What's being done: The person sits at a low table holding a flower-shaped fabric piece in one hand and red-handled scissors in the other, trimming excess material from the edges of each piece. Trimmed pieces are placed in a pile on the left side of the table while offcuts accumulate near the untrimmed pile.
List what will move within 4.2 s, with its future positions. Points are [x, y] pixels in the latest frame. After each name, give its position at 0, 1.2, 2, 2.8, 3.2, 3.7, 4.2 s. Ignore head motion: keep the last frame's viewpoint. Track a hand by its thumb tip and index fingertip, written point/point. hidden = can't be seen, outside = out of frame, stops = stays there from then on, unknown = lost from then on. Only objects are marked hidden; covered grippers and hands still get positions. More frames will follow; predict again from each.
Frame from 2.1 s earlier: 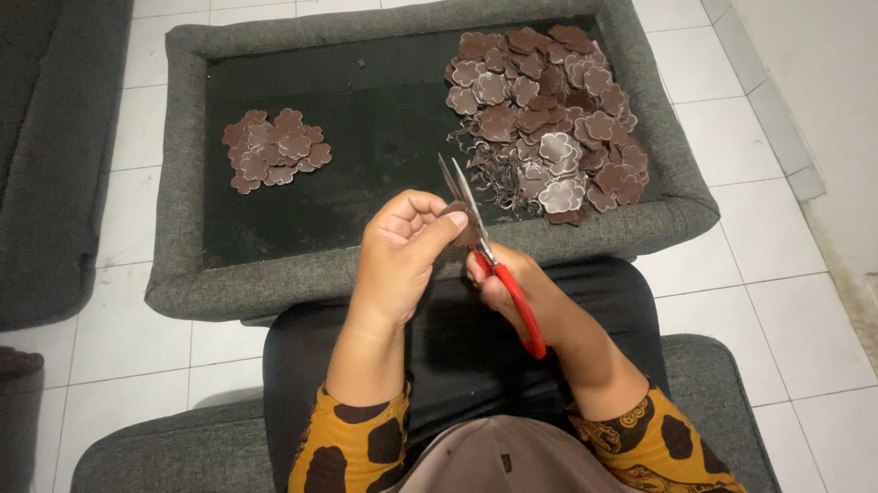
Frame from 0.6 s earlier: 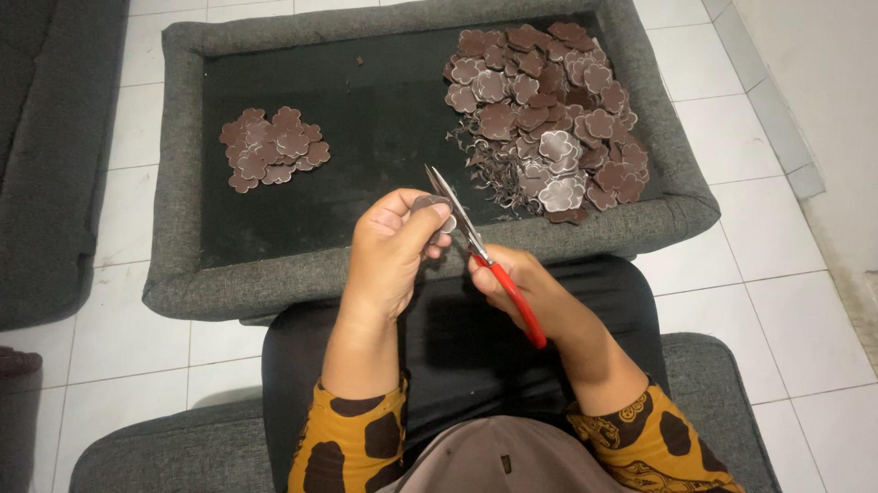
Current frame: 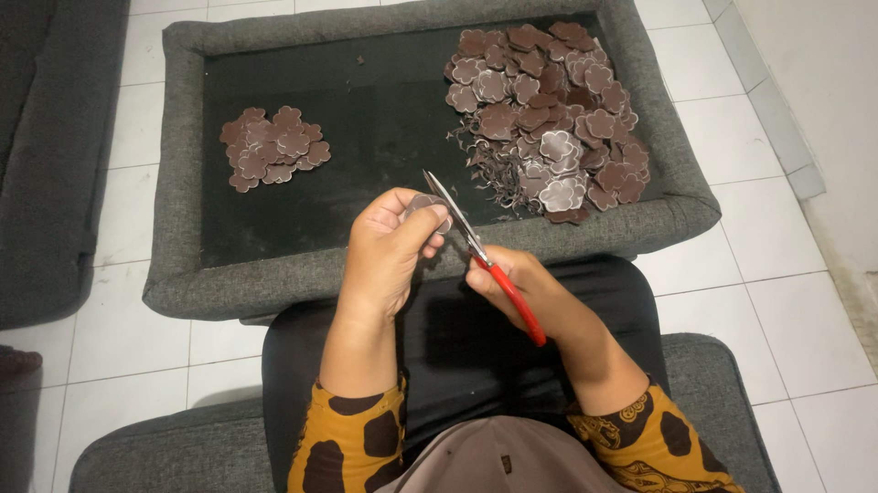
left hand: [439, 208]/[435, 208] [439, 205]/[437, 203] [430, 207]/[433, 196] [444, 216]/[422, 193] stops
right hand: [468, 274]/[488, 286] [475, 257]/[477, 270] [476, 275]/[463, 274] [474, 291]/[467, 286] [473, 287]/[466, 288] [473, 291]/[470, 282] [471, 286]/[479, 289]

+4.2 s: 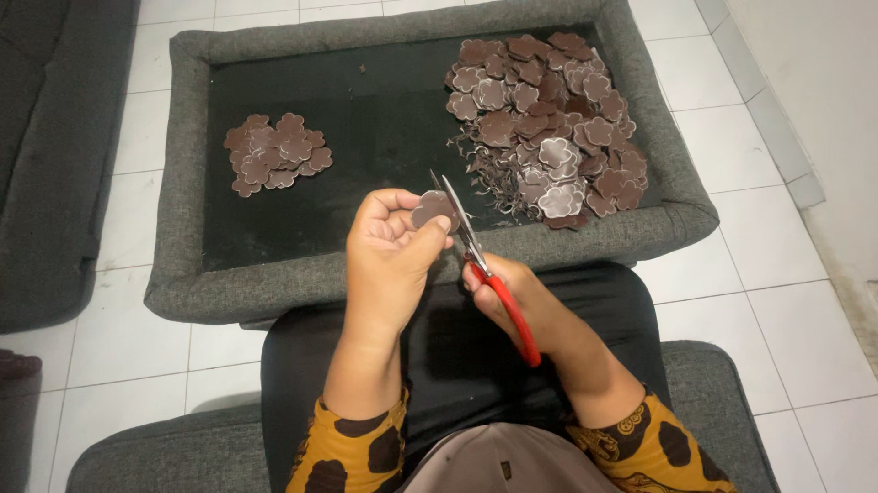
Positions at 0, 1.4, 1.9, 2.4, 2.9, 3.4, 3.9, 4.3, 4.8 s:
brown flower-shaped fabric piece: [435, 212] [435, 224] [436, 224] [439, 225] [444, 228] [453, 233] [451, 226] [451, 223] [467, 237]
left hand: [441, 221]/[419, 201] [439, 233]/[415, 205] [437, 233]/[417, 209] [440, 234]/[417, 211] [447, 233]/[434, 222] [456, 237]/[458, 235] [455, 233]/[448, 222] [456, 231]/[447, 222] [467, 238]/[468, 236]
right hand: [471, 292]/[479, 294] [474, 305]/[482, 302] [470, 310]/[479, 303] [474, 311]/[482, 302] [478, 314]/[477, 301] [492, 311]/[471, 303] [484, 315]/[485, 299] [482, 310]/[489, 296] [498, 306]/[472, 288]

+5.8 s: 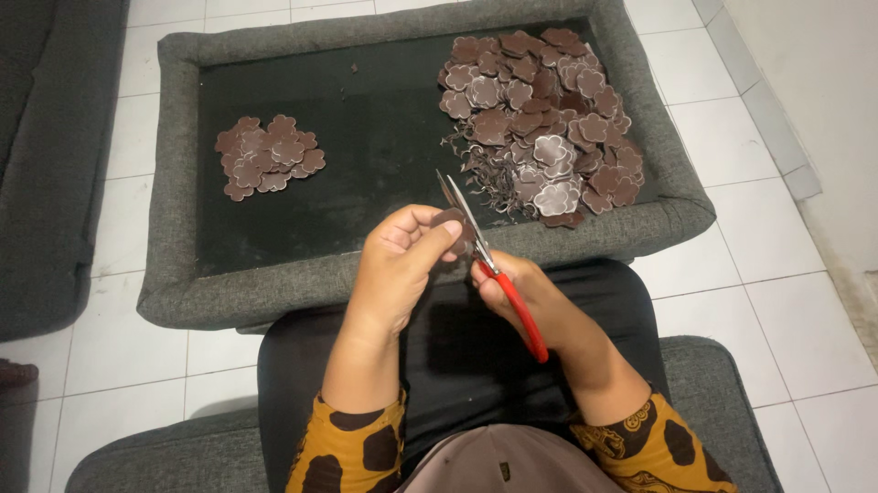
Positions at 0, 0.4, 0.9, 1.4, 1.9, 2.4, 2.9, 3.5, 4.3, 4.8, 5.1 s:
red-handled scissors: [492, 267] [489, 268] [486, 268] [483, 267] [488, 269] [484, 273] [481, 274] [482, 275] [479, 262] [472, 261] [472, 261]
brown flower-shaped fabric piece: [453, 231] [448, 231] [441, 229] [436, 227] [445, 232] [433, 235] [427, 231] [429, 233] [432, 211] [420, 208] [420, 210]
left hand: [450, 227]/[456, 223] [447, 224]/[453, 223] [441, 221]/[443, 220] [436, 217]/[441, 218] [444, 225]/[446, 227] [436, 227]/[440, 227] [430, 221]/[431, 221] [435, 226]/[435, 228] [433, 216]/[433, 200] [426, 213]/[421, 195] [425, 213]/[422, 195]
right hand: [480, 286]/[488, 291] [476, 285]/[485, 293] [472, 283]/[482, 294] [469, 283]/[480, 296] [477, 286]/[482, 294] [470, 288]/[478, 298] [468, 289]/[478, 302] [468, 289]/[478, 298] [466, 279]/[471, 290] [460, 278]/[463, 289] [460, 277]/[462, 288]

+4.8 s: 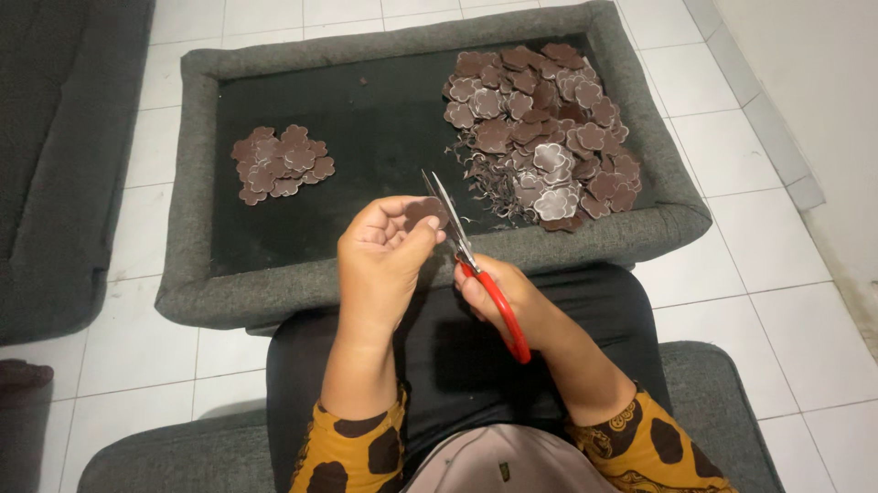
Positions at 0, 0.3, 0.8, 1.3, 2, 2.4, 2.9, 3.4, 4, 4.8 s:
red-handled scissors: [475, 267] [475, 267] [478, 279] [479, 281] [482, 286] [481, 286] [480, 288] [480, 285] [486, 282] [499, 281]
brown flower-shaped fabric piece: [425, 215] [425, 217] [421, 223] [424, 227] [429, 231] [428, 232] [433, 233] [433, 229] [447, 230] [464, 240]
left hand: [430, 220]/[426, 203] [430, 220]/[427, 203] [428, 228]/[410, 203] [429, 233]/[406, 205] [430, 237]/[404, 206] [428, 236]/[400, 206] [430, 239]/[400, 208] [431, 235]/[401, 207] [448, 237]/[432, 216] [462, 240]/[462, 240]
right hand: [463, 283]/[466, 294] [464, 282]/[465, 293] [466, 298]/[475, 305] [465, 298]/[472, 306] [468, 308]/[480, 310] [469, 307]/[475, 310] [468, 316]/[479, 314] [466, 309]/[478, 309] [475, 314]/[472, 300] [501, 312]/[475, 301]

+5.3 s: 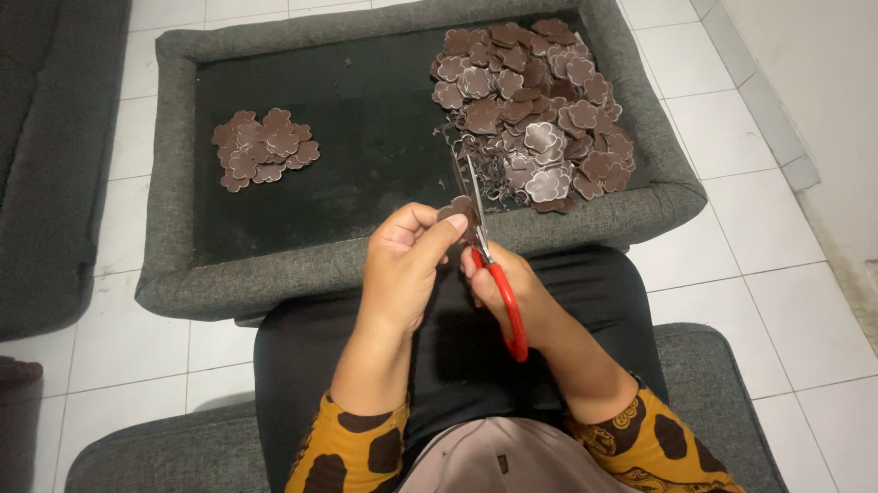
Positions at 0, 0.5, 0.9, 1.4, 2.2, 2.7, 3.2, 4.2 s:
red-handled scissors: [487, 256] [486, 253] [486, 255] [483, 256] [489, 246] [477, 261] [477, 259] [531, 224]
brown flower-shaped fabric piece: [458, 219] [458, 216] [451, 218] [443, 216] [426, 209] [430, 210] [436, 209] [444, 211]
left hand: [456, 220]/[452, 228] [456, 216]/[454, 226] [448, 217]/[443, 223] [438, 212]/[430, 222] [424, 211]/[426, 200] [431, 215]/[427, 204] [437, 211]/[432, 202] [417, 226]/[442, 199]
right hand: [472, 275]/[468, 277] [472, 263]/[465, 274] [472, 266]/[473, 281] [471, 268]/[473, 284] [482, 262]/[471, 273] [466, 280]/[463, 285] [465, 272]/[463, 284] [541, 216]/[510, 246]

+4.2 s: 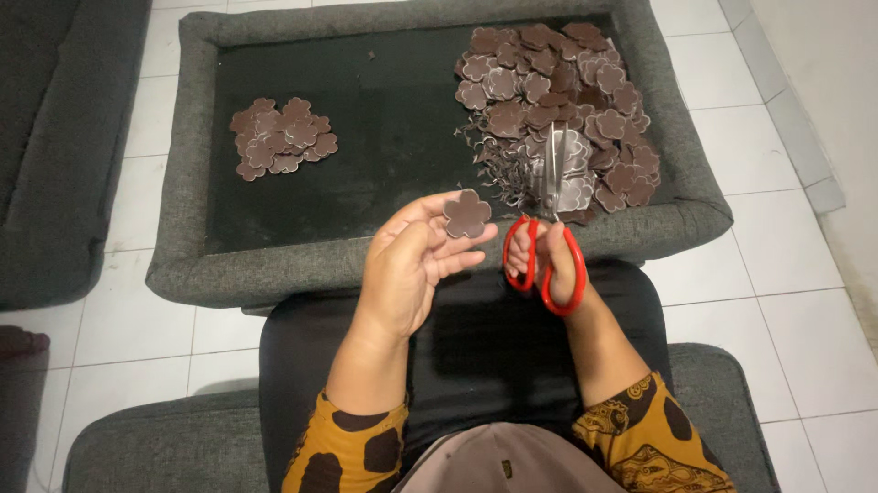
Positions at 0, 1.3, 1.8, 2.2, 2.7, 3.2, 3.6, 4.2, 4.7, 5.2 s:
red-handled scissors: [550, 230] [559, 240] [555, 244] [550, 245] [576, 240] [600, 233] [594, 213] [556, 169] [492, 253] [526, 235]
brown flower-shaped fabric piece: [466, 214] [365, 162] [285, 132] [303, 119] stops
brown flower-shaped fabric piece: [567, 145] [567, 145] [567, 145] [567, 145] [567, 145] [578, 160] [539, 141] [464, 191] [410, 177] [468, 206]
left hand: [436, 226]/[463, 199] [375, 168]/[365, 153] [314, 137]/[286, 101] [419, 247]/[387, 154] [533, 227]/[489, 139] [555, 186]/[555, 165] [502, 180]/[510, 169] [458, 199]/[464, 185] [446, 192]/[439, 186] [476, 217]/[474, 210]
right hand: [562, 223]/[526, 250] [556, 244]/[540, 267] [547, 249]/[534, 270] [547, 250]/[533, 271] [571, 246]/[550, 262] [602, 236]/[569, 249] [560, 210]/[552, 220] [489, 197]/[511, 191] [465, 287]/[471, 274] [488, 243]/[493, 247]

